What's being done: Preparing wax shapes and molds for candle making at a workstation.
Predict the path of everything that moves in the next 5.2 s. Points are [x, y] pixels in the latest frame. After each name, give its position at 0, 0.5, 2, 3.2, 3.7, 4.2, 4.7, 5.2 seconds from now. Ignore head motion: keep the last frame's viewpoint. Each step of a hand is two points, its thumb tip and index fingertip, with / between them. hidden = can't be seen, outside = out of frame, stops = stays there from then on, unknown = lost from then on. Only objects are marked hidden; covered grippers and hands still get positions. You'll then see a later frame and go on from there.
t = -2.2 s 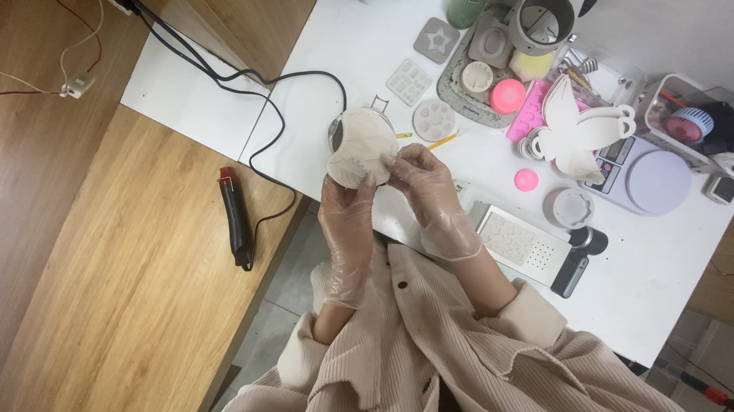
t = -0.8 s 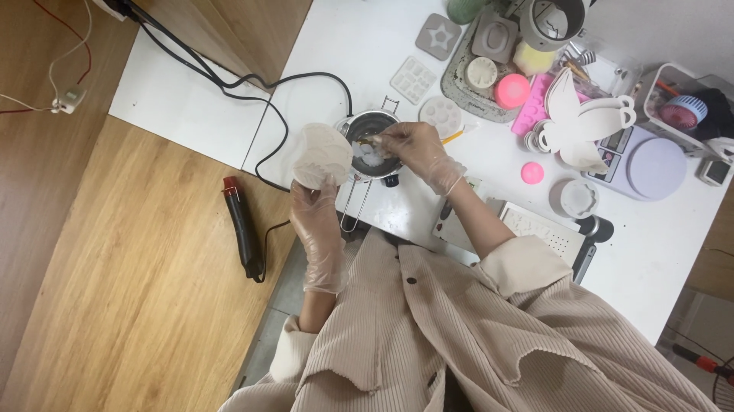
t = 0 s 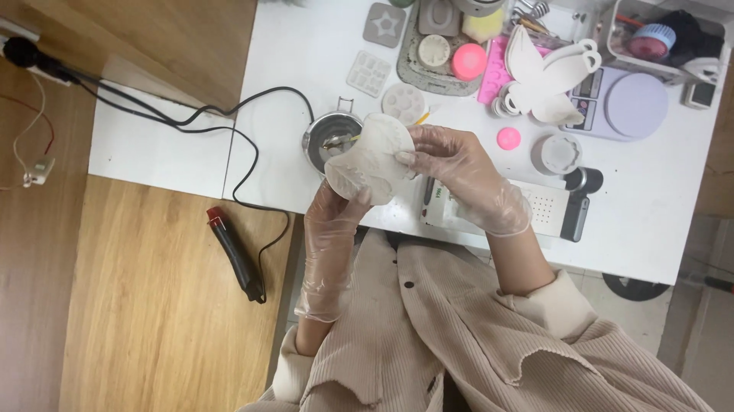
round white silicone mold: [370, 158] [563, 163] [701, 231] [676, 222] [722, 233] stops
small round pink silicone mold: [508, 138] [508, 138] [508, 138] [508, 138] [508, 138] [496, 149] [514, 133] [662, 130]
left hand: [368, 189]/[358, 161] [446, 194]/[438, 164] [522, 215]/[527, 173] [517, 219]/[523, 177] [507, 210]/[490, 178] [498, 240]/[467, 216] [551, 191]/[530, 164] outside
right hand: [401, 159]/[393, 143] [484, 165]/[474, 158] [591, 198]/[599, 194] [583, 215]/[610, 210] [550, 153]/[549, 136] [518, 153]/[525, 136] [568, 126]/[561, 124] outside

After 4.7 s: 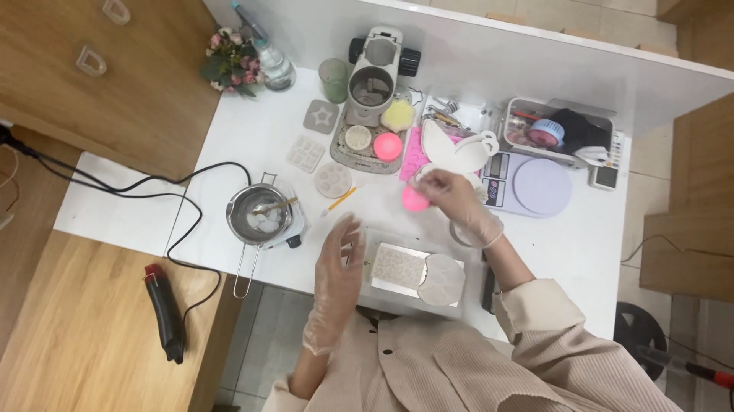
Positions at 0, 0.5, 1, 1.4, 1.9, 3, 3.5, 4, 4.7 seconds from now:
small round pink silicone mold: [415, 198] [484, 190] [486, 185] [467, 165] [477, 171] [471, 168] [420, 161] [260, 191] [174, 214]
small white wax shape: hidden hidden hidden hidden [456, 178] [486, 163] [462, 159] [359, 172] hidden
small white wax shape: hidden hidden hidden hidden hidden [471, 176] [422, 166] [281, 190] [189, 211]
left hand: [364, 239]/[351, 215] [437, 177]/[449, 195] [442, 175]/[457, 180] [428, 167]/[436, 185] [436, 183]/[437, 194] [437, 173]/[438, 192] [386, 164]/[397, 181] [250, 198]/[270, 204] [158, 222]/[180, 226]
right hand: [418, 189]/[421, 189] [477, 154]/[469, 146] [476, 158]/[468, 142] [482, 204]/[521, 176] [450, 211]/[490, 171] [502, 167]/[507, 156] [484, 162]/[473, 152] [388, 166]/[361, 162] [305, 210]/[299, 209]

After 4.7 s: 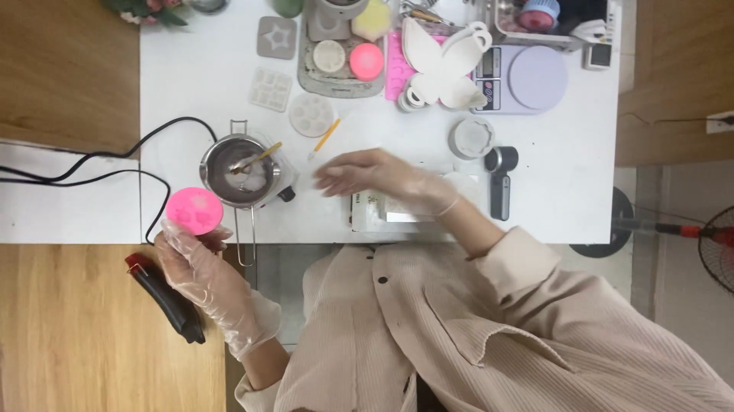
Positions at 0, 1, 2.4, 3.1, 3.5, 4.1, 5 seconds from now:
small round pink silicone mold: [194, 212] [374, 167] [292, 219] [206, 245] [233, 209] [235, 192] [268, 179]
gold stirring spoon: [255, 159] [255, 159] [255, 159] [252, 155] [274, 148] stops
small white wax shape: [198, 201] [387, 153] [295, 212] [202, 242] [231, 204] [242, 186] [262, 155]
left hand: [169, 227]/[193, 223] [375, 162]/[378, 176] [274, 234]/[291, 233] [181, 261]/[207, 253] [205, 225]/[230, 214] [220, 190]/[243, 184] [252, 179]/[265, 174]
right hand: [335, 165]/[320, 165] [504, 137]/[497, 129] [390, 147]/[396, 119] [235, 177]/[232, 166] [239, 203]/[236, 184] [239, 191]/[227, 162] [277, 167]/[273, 149]

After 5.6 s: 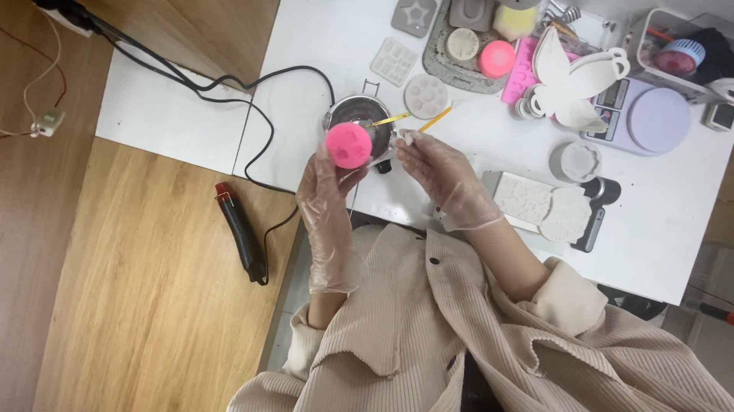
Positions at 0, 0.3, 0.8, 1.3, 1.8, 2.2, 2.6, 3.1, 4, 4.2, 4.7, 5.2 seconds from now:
small round pink silicone mold: [347, 145] [306, 163] [390, 191] [515, 175] [502, 138] [487, 143] stops
gold stirring spoon: [384, 120] [384, 120] [384, 120] [384, 120] [384, 120] [384, 120] [384, 120] [385, 129] [382, 131] [391, 135] [381, 134] [382, 142]
steel melting pot with wire handle: [360, 126] [360, 126] [360, 126] [360, 126] [360, 126] [360, 126] [360, 126] [366, 138] stops
small white wax shape: [407, 138] [361, 142] hidden hidden hidden hidden hidden hidden hidden hidden hidden hidden
left hand: [319, 148]/[346, 144] [280, 173]/[304, 166] [373, 181]/[387, 190] [459, 211]/[448, 208] [458, 234]/[431, 224] [462, 242]/[433, 233] [433, 208]/[410, 202] [353, 195]/[359, 194] [363, 192]/[372, 199] [362, 191]/[372, 198] [364, 194]/[371, 200] [367, 198]/[374, 203]
right hand: [425, 136]/[407, 137] [386, 138]/[369, 140] [420, 194]/[415, 169] [532, 177]/[525, 169] [520, 129]/[516, 122] [505, 126]/[499, 124] [554, 123]/[550, 110] [395, 129]/[409, 116] [388, 122]/[387, 129] [392, 125]/[390, 135] [394, 129]/[391, 127] [399, 173]/[385, 181]

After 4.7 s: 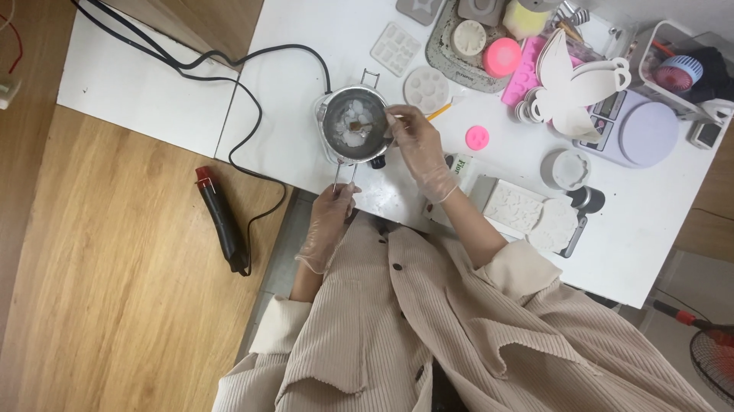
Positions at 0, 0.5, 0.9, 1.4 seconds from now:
right hand: [389, 121]/[385, 117] [387, 163]/[372, 170] [379, 165]/[376, 171] [385, 163]/[367, 172]

